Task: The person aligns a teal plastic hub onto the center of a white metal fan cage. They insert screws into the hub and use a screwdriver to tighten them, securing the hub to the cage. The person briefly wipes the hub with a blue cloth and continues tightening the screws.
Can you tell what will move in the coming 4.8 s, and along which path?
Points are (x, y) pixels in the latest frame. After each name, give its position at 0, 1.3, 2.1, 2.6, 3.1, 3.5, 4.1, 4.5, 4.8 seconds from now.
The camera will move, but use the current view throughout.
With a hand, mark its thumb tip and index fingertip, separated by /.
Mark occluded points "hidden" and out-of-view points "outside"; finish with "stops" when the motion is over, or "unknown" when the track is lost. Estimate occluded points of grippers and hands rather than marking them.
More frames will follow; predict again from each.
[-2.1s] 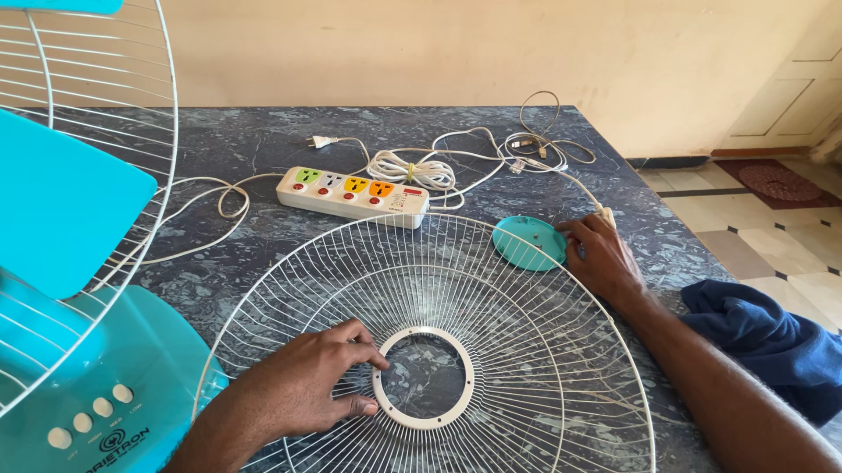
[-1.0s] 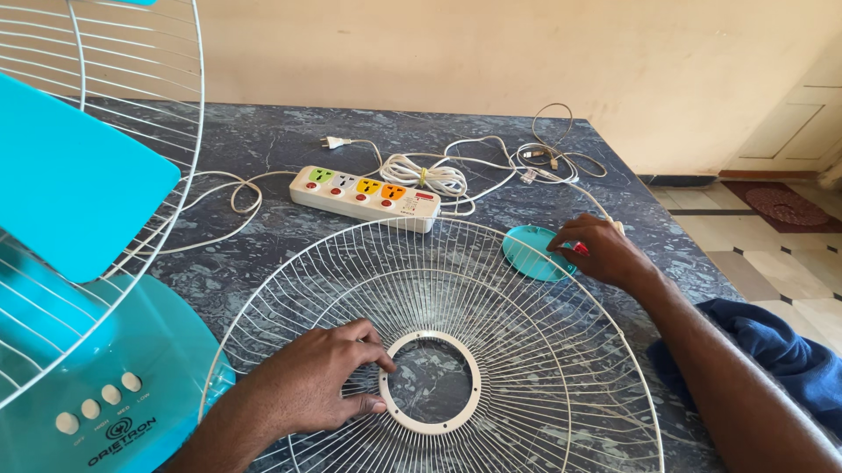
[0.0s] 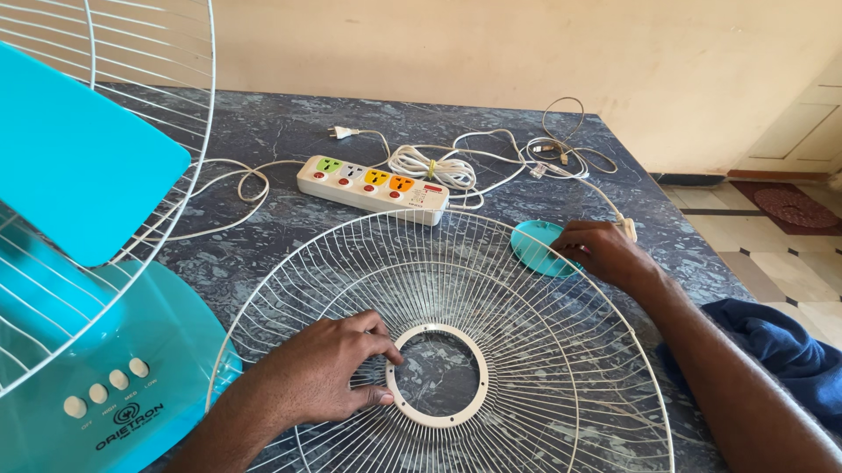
white wire fan cage: (437, 367) (438, 365) (439, 363) (439, 366) (438, 365) (437, 362) (454, 354) (461, 369) (472, 372)
teal plastic hub cap: (546, 248) (546, 247) (547, 246) (547, 247) (547, 247) (544, 251) (478, 339) (466, 362) (463, 377)
left hand: (393, 410)/(393, 366) (393, 411)/(395, 367) (393, 408)/(394, 365) (392, 413)/(401, 375) (388, 431)/(397, 397) (388, 445)/(398, 394) (409, 446)/(399, 384) (415, 463)/(406, 397) (430, 472)/(424, 401)
right hand: (560, 254)/(554, 248) (558, 250)/(552, 241) (557, 250)/(553, 240) (557, 252)/(548, 243) (558, 244)/(556, 215) (542, 275)/(549, 212) (554, 289)/(564, 237) (605, 280)/(588, 253) (681, 280)/(607, 277)

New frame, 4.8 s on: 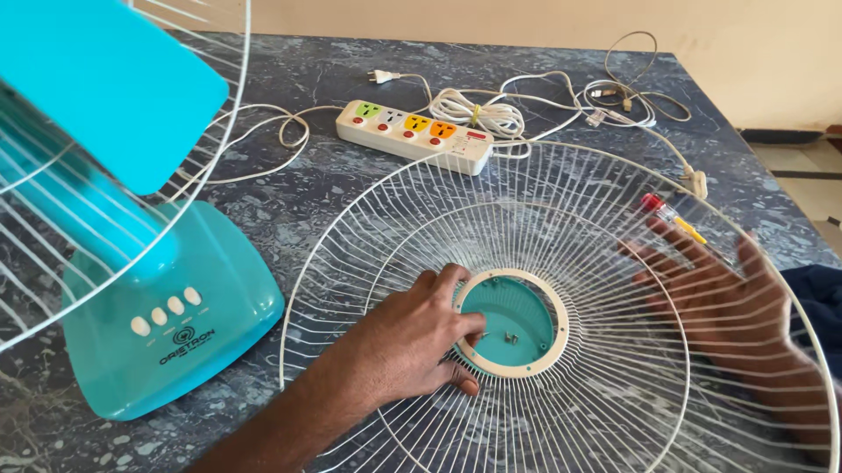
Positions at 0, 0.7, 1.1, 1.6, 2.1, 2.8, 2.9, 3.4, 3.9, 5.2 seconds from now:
white wire fan cage: (512, 321) (507, 328) (506, 328) (505, 329) (504, 330) (495, 329) (500, 328) stops
left hand: (470, 409)/(464, 348) (461, 399)/(462, 347) (459, 397)/(459, 348) (451, 394)/(458, 349) (408, 242)/(373, 174) (335, 205)/(358, 165) (340, 207)/(358, 171) (362, 199)/(379, 164) stops
right hand: (742, 232)/(656, 234) (703, 269)/(678, 268) (692, 287)/(671, 253) (692, 291)/(655, 245) (696, 295)/(658, 236) (694, 317)/(673, 250) (695, 302)/(669, 246) (692, 307)/(666, 270) (705, 308)/(681, 267) (703, 319)/(676, 272)

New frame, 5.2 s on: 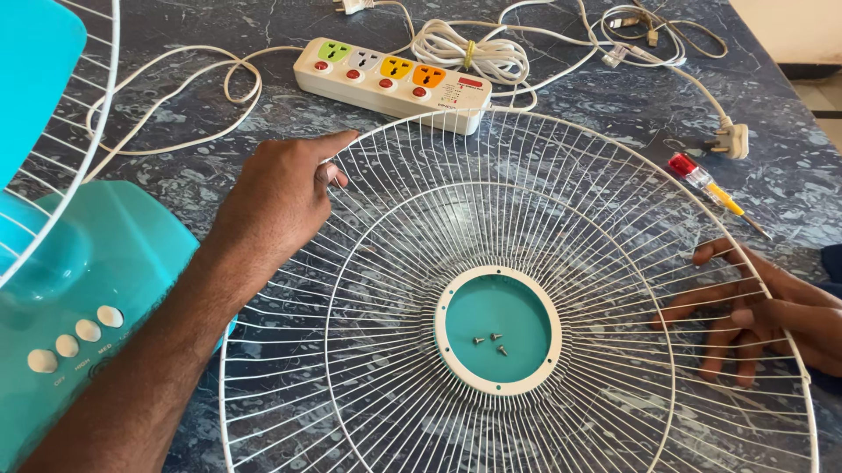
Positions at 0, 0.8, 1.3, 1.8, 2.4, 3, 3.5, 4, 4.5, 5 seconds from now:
white wire fan cage: (500, 327) (491, 350) (486, 376) (491, 409) (487, 415) (493, 415) (493, 409) (491, 410) (488, 411) (487, 405)
small metal screw: (478, 340) (478, 340) hidden hidden (469, 344) (494, 283) (493, 292) (492, 294) (486, 294) (480, 288)
left hand: (332, 182)/(349, 137) (436, 281)/(435, 244) (418, 377)/(443, 330) (417, 408)/(435, 372) (424, 428)/(443, 391) (433, 427)/(447, 399) (436, 427)/(449, 397) (434, 425)/(444, 399) (433, 427)/(443, 401) (433, 419)/(445, 393)
right hand: (727, 313)/(698, 256) (485, 310)/(460, 263) (480, 344)/(460, 342) (480, 353)/(472, 346) (477, 344)/(469, 337) (503, 278)/(497, 271) (497, 281)/(489, 277) (495, 283)/(486, 279) (490, 284)/(482, 278) (487, 288)/(481, 277)

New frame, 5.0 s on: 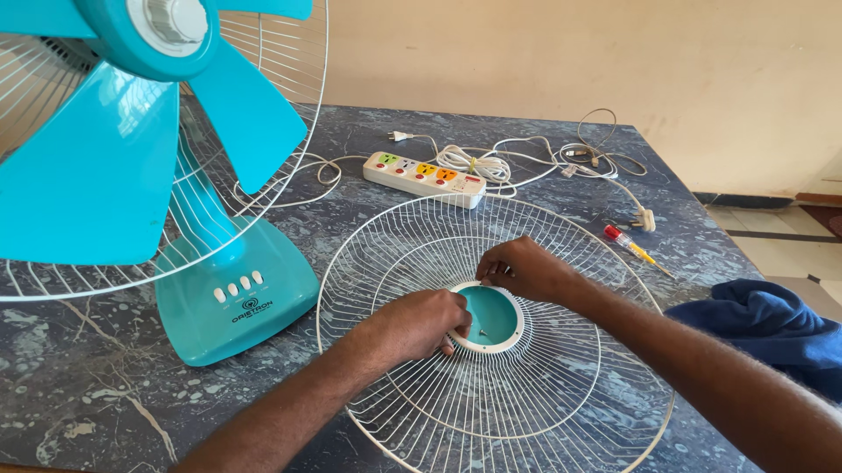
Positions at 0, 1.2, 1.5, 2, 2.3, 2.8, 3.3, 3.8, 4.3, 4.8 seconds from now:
left hand: (453, 354)/(460, 340) (451, 358)/(461, 340) (450, 357)/(460, 338) (453, 357)/(462, 339) (456, 360)/(462, 343) (455, 360)/(462, 343) (456, 360)/(463, 342) (454, 362)/(466, 341) (396, 267)/(371, 212) (353, 245)/(363, 245)

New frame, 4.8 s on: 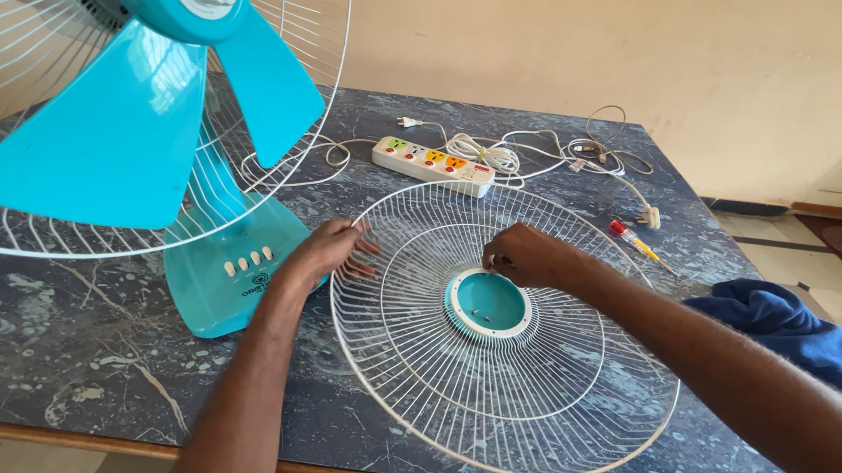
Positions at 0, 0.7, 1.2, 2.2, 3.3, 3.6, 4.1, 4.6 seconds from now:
small metal screw: (489, 268) (487, 269) (486, 271) (479, 275) (477, 273) (477, 275) (475, 280) hidden
left hand: (358, 229)/(367, 229) (356, 232)/(364, 231) (353, 235)/(361, 228) (344, 246)/(351, 223) (350, 264)/(341, 226) (351, 263)/(343, 226) (351, 264)/(343, 224) (444, 318)/(450, 288)
right hand: (490, 270)/(488, 268) (490, 271)/(489, 268) (491, 269)/(486, 270) (483, 274)/(480, 271) (475, 269)/(479, 270) (479, 275)/(478, 274) (470, 283)/(478, 281) (479, 308)/(475, 308)

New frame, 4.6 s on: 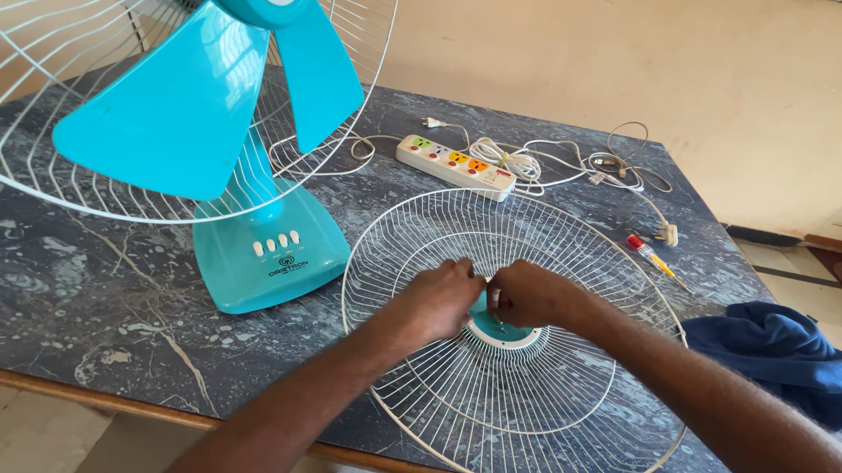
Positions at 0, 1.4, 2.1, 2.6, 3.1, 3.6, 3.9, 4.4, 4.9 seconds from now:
small metal screw: (500, 325) (472, 320) (467, 329) stops
left hand: (462, 320)/(470, 290) (454, 348)/(464, 299) stops
right hand: (497, 313)/(493, 312) (479, 315)/(478, 315) (470, 320)/(469, 317) (473, 326)/(470, 327) stops

